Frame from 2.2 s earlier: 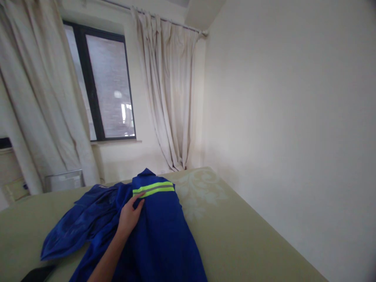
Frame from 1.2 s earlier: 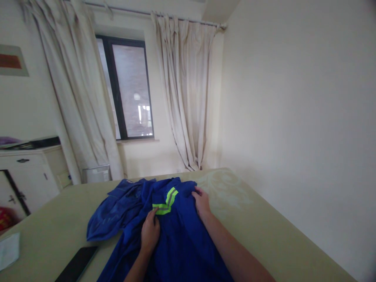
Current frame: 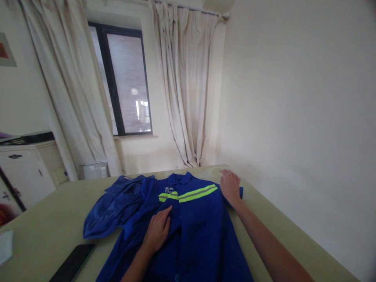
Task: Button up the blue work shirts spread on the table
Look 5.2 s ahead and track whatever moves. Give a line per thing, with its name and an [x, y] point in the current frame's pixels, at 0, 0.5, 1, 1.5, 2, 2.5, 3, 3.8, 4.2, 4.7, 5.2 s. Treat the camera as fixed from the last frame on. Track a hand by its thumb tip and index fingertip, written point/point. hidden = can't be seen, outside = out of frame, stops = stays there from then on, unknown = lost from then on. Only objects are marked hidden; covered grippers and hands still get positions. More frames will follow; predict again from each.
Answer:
blue work shirt with neon stripe: [183, 231] [181, 228] [180, 221] [188, 207] [187, 207] [185, 210] [185, 212] stops
left hand: [169, 217]/[172, 207] [170, 210]/[171, 202] [195, 278]/[196, 246] [193, 230]/[192, 213] [189, 247]/[188, 231] [180, 247]/[186, 239] [188, 248]/[191, 246] [188, 238]/[184, 249] [187, 245]/[190, 247] [187, 246]/[190, 247] [188, 251]/[195, 249]
right hand: [222, 181]/[218, 174] [190, 206]/[191, 196] [196, 196]/[195, 191] [195, 223]/[194, 217] [192, 233]/[192, 216] [199, 232]/[194, 232] [201, 219]/[200, 222] [197, 226]/[195, 225] [195, 238]/[191, 237] [198, 248]/[191, 245] [195, 243]/[194, 246]

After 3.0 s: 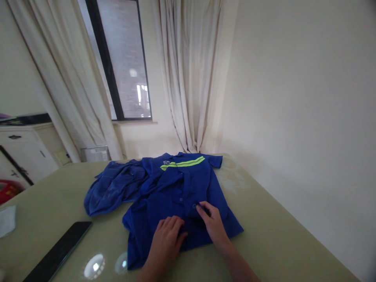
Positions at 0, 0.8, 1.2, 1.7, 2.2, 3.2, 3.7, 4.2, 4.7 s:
left hand: [182, 229]/[185, 227] [183, 222]/[178, 230] [181, 227]/[184, 229] [181, 228]/[184, 229] [182, 233]/[189, 231] [182, 229]/[187, 228] [181, 232]/[182, 232] [182, 228]/[183, 230] [183, 233]/[183, 232]
right hand: [197, 205]/[195, 207] [192, 211]/[190, 210] [190, 222]/[185, 220] [192, 231]/[185, 227] [189, 226]/[188, 228] [187, 227]/[187, 230] [188, 231]/[184, 233] [186, 230]/[184, 231] [187, 229]/[185, 230]

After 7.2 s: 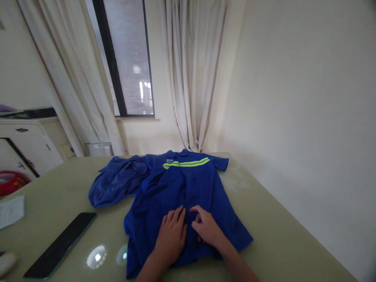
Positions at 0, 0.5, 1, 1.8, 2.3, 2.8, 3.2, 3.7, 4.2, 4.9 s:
left hand: [183, 224]/[187, 210] [183, 220]/[186, 223] [185, 213]/[183, 218] [181, 214]/[183, 210] [176, 215]/[179, 209] [179, 220]/[184, 221] [181, 221]/[186, 221] [180, 220]/[186, 219] stops
right hand: [193, 223]/[189, 213] [189, 220]/[189, 226] [193, 216]/[190, 212] [188, 218]/[186, 216] [189, 221]/[188, 223] [191, 222]/[190, 224] [186, 217]/[185, 217] [188, 219]/[182, 221] [188, 218]/[185, 221] [187, 214]/[185, 219]

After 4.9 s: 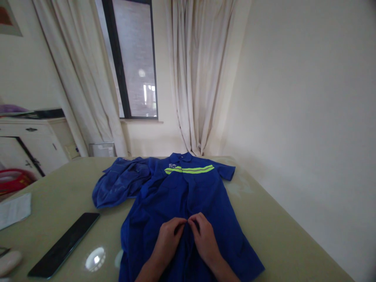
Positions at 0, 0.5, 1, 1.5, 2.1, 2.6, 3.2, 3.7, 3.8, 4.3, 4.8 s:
left hand: [182, 224]/[189, 223] [180, 225]/[188, 224] [183, 221]/[187, 221] [186, 224]/[188, 227] [183, 227]/[190, 224] [184, 225]/[190, 227] [184, 222]/[187, 224] [187, 223]/[187, 221] [187, 225]/[190, 223] [182, 216]/[186, 220] [178, 244]/[188, 225]

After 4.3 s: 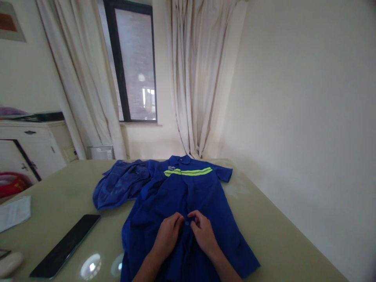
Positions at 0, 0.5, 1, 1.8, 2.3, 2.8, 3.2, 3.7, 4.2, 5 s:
blue work shirt with neon stripe: [186, 211] [186, 214] [187, 214] [186, 212] [186, 212] [186, 212] [186, 211] [186, 212] [186, 213] [182, 222]
left hand: [181, 217]/[186, 221] [177, 244]/[188, 226] [183, 220]/[187, 214] [183, 216]/[188, 219] [184, 217]/[189, 219] [185, 218]/[190, 219] [185, 216]/[187, 218] [190, 213]/[188, 215] [188, 218]/[191, 220] [174, 250]/[183, 230]
right hand: [192, 221]/[187, 219] [187, 222]/[191, 223] [195, 212]/[195, 219] [196, 217]/[192, 217] [194, 214]/[191, 213] [191, 217]/[188, 218] [190, 213]/[185, 218] [192, 217]/[191, 222] [192, 214]/[191, 219] [201, 210]/[194, 204]

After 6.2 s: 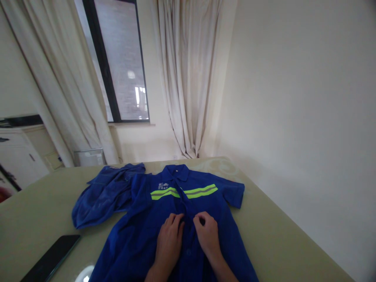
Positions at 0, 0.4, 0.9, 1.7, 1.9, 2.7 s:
left hand: [180, 222]/[185, 217] [178, 226]/[184, 223] [181, 227]/[184, 226] [181, 224]/[186, 223] [180, 223]/[184, 222] [182, 223]/[188, 221]
right hand: [197, 215]/[193, 219] [190, 225]/[189, 224] [193, 214]/[192, 220] [189, 223]/[184, 222] [188, 220]/[182, 225] [189, 217]/[187, 221]

